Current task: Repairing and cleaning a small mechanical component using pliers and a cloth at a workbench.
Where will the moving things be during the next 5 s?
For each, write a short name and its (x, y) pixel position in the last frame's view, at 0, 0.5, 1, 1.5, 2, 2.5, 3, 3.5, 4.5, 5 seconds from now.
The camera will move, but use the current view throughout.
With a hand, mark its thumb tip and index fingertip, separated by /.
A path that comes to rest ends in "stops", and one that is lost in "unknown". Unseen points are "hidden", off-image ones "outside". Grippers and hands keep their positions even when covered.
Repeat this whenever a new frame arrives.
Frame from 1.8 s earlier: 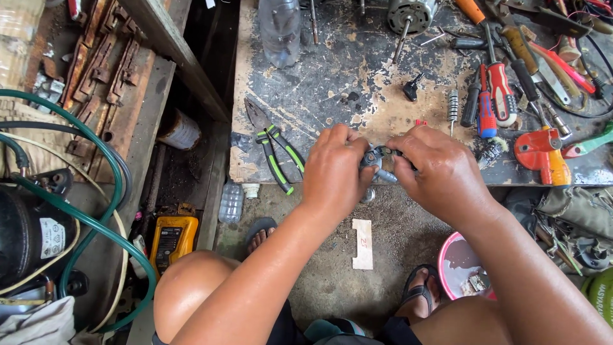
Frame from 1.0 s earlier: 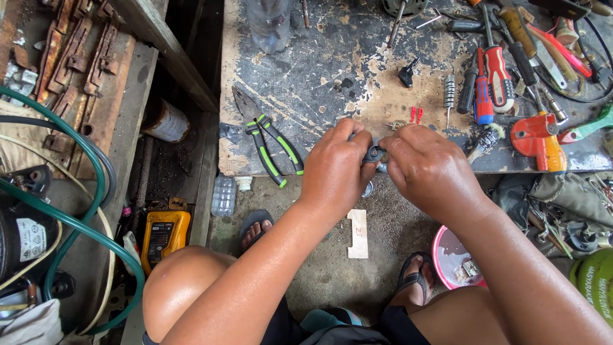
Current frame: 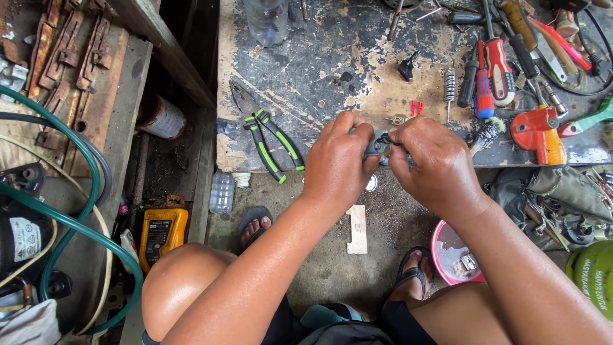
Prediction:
grey gas regulator body: (374, 147) (376, 146) (385, 141) (395, 146) (401, 148) (397, 152) (400, 153) (399, 154) (372, 155) (365, 153)
small black and metal latch piece: (385, 139) (386, 138) (401, 142) (412, 150) (416, 147) (413, 146) (415, 146) (417, 147) (391, 146) (381, 143)
left hand: (373, 157)/(369, 142) (375, 157)/(370, 142) (376, 159)/(373, 153) (385, 161)/(384, 155) (389, 164)/(386, 156) (393, 168)/(387, 158) (397, 167)/(389, 156) (400, 166)/(392, 154) (376, 160)/(381, 144) (371, 159)/(372, 141)
right hand: (395, 137)/(393, 140) (394, 136)/(394, 139) (409, 148)/(405, 147) (419, 154)/(420, 167) (424, 150)/(429, 167) (425, 147)/(424, 165) (427, 147)/(428, 166) (425, 150)/(425, 167) (400, 147)/(404, 162) (386, 144)/(392, 158)

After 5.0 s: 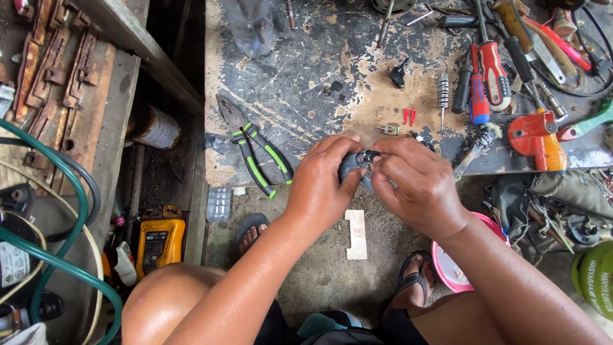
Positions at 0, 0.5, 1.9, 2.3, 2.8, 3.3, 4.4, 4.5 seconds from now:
small black and metal latch piece: (369, 156) (364, 154) (367, 155) (373, 155) (394, 160) (402, 154) (422, 169) (422, 170)
left hand: (360, 172)/(360, 153) (359, 167)/(360, 150) (359, 167)/(360, 152) (354, 168)/(357, 151) (345, 180)/(359, 163) (356, 171)/(363, 143) (410, 168)/(410, 163) (410, 166)/(410, 162)
right hand: (374, 157)/(380, 172) (373, 152)/(380, 171) (375, 154)/(384, 173) (380, 154)/(387, 171) (400, 167)/(408, 179) (410, 158)/(423, 162) (430, 170)/(443, 168) (432, 172)/(445, 170)

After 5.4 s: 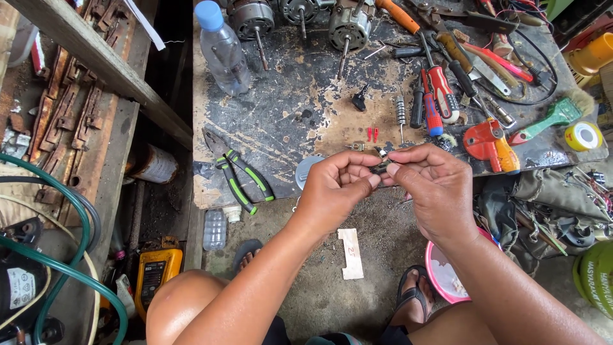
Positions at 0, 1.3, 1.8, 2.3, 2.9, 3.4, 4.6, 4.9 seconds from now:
small black and metal latch piece: (379, 169) (377, 172) (380, 175) (379, 178) stops
left hand: (380, 178)/(377, 161) (368, 173)/(373, 168) (370, 174)/(374, 173) (369, 179)/(373, 174) (368, 180)/(370, 175) (366, 180)/(369, 178) stops
right hand: (388, 167)/(392, 158) (385, 176)/(386, 160) (385, 182)/(386, 170) (390, 182)/(386, 171) (386, 183)/(385, 171) (384, 183)/(382, 172) (381, 187)/(385, 169) (383, 188)/(385, 177)

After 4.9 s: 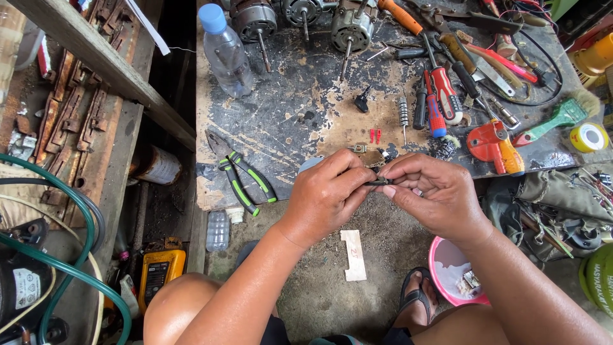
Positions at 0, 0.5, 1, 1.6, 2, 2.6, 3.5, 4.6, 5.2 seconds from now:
grey gas regulator body: (308, 167) (308, 167) (308, 167) (308, 167) (308, 167) (314, 172) (321, 179) (331, 175) (334, 175)
small black and metal latch piece: (379, 182) (379, 182) (379, 181) (380, 182) (378, 180) (359, 176) (337, 171) (347, 182) (352, 183)
left hand: (367, 181)/(370, 180) (366, 182)/(370, 179) (367, 182)/(370, 178) (369, 181)/(369, 180) (368, 179)/(367, 180) (348, 181)/(345, 174) (326, 188)/(325, 170) (334, 192)/(342, 172) (339, 191)/(343, 170)
right hand: (387, 190)/(389, 179) (390, 190)/(389, 178) (388, 190)/(389, 173) (388, 190)/(386, 176) (388, 187)/(388, 177) (373, 185)/(374, 179) (351, 171)/(348, 179) (365, 191)/(353, 179) (360, 187)/(361, 183)

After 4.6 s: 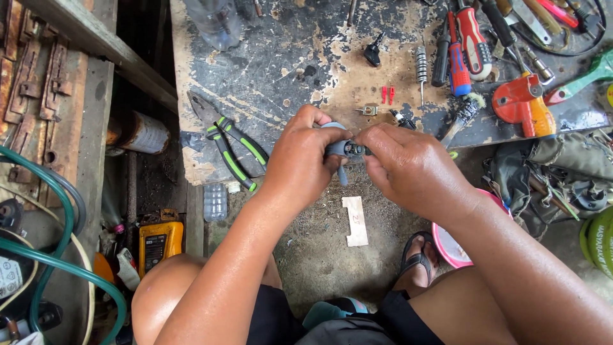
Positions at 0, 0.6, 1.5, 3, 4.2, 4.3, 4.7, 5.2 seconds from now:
grey gas regulator body: (337, 142) (340, 142) (342, 141) (341, 144) (358, 166) stops
small black and metal latch piece: (356, 149) (362, 150) (362, 149) (362, 148) (382, 158) (381, 159) (376, 162) (374, 156)
left hand: (340, 160)/(349, 137) (346, 159)/(351, 135) (348, 160)/(355, 136) (347, 161)/(350, 137) (370, 184)/(365, 134) (373, 185)/(369, 142) (378, 188)/(370, 158) (382, 181)/(372, 152)
right hand: (376, 159)/(363, 145) (371, 155)/(373, 150) (371, 146)/(372, 162) (367, 149)/(369, 162) (398, 159)/(387, 174) (395, 162)/(387, 175) (390, 165)/(378, 171) (394, 165)/(378, 165)

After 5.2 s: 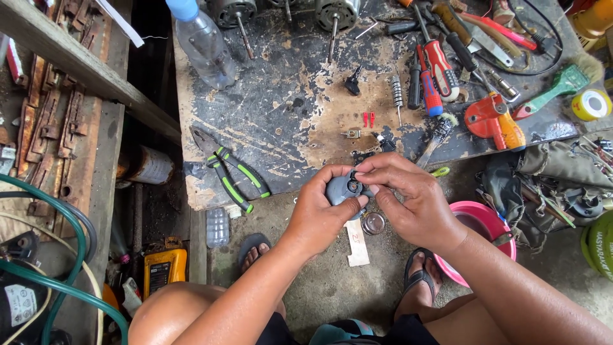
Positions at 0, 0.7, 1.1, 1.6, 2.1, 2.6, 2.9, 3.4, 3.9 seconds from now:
grey gas regulator body: (344, 190) (344, 192) (353, 193) (355, 196) (355, 196) (340, 189) (312, 164) (295, 153) (300, 153)
small black and metal latch piece: (354, 176) (361, 182) (364, 184) (367, 187) (370, 190) (361, 183) (321, 157) (302, 146) hidden
left hand: (366, 199)/(356, 173) (362, 204)/(363, 168) (361, 206)/(365, 170) (362, 213)/(367, 161) (359, 215)/(367, 155) (352, 196)/(355, 176) (314, 165)/(322, 150) (295, 155)/(302, 140) (291, 160)/(304, 143)
right hand: (373, 183)/(359, 184) (378, 191)/(364, 187) (371, 189)/(367, 185) (369, 196)/(371, 183) (371, 196)/(369, 185) (372, 188)/(365, 175) (396, 147)/(391, 138) (416, 117)/(406, 108) (386, 97)/(378, 98)

